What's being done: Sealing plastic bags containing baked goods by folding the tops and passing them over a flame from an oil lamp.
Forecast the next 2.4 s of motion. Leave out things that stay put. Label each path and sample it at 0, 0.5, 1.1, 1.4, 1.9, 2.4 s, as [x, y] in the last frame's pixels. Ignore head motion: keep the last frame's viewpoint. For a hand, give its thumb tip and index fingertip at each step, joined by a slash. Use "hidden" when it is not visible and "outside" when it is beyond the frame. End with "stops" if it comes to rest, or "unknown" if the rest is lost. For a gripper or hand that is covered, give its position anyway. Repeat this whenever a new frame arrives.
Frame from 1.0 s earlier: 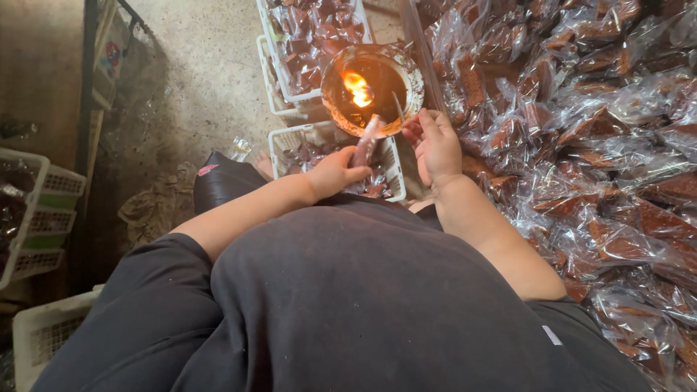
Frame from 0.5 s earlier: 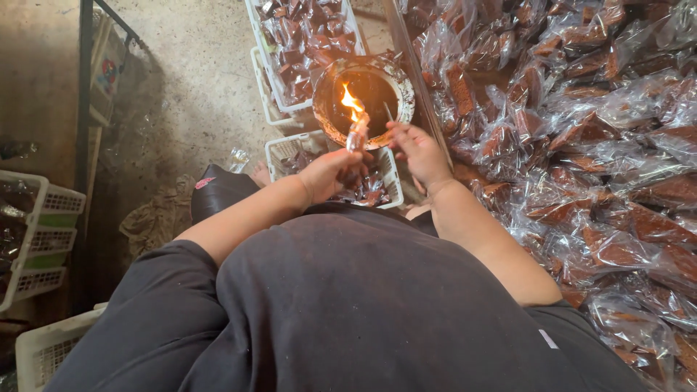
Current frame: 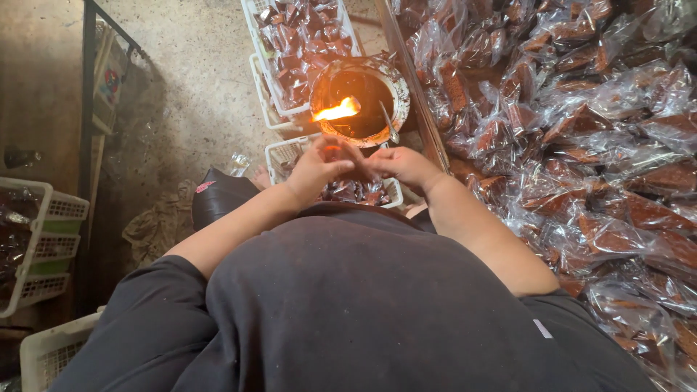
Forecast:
brown cake slice in clear plastic bag: [453, 89] [455, 82] [425, 99] [353, 160] [345, 157] [345, 166]
left hand: [355, 165]/[344, 142] [336, 163]/[321, 151] [338, 155]/[334, 139] [343, 164]/[350, 152] [345, 156]/[339, 142] [350, 171]/[342, 152]
right hand: [363, 162]/[365, 166] [432, 115]/[449, 97] [422, 100]/[428, 111] [353, 186]/[373, 111] [369, 149]/[376, 139] [361, 155]/[357, 142]

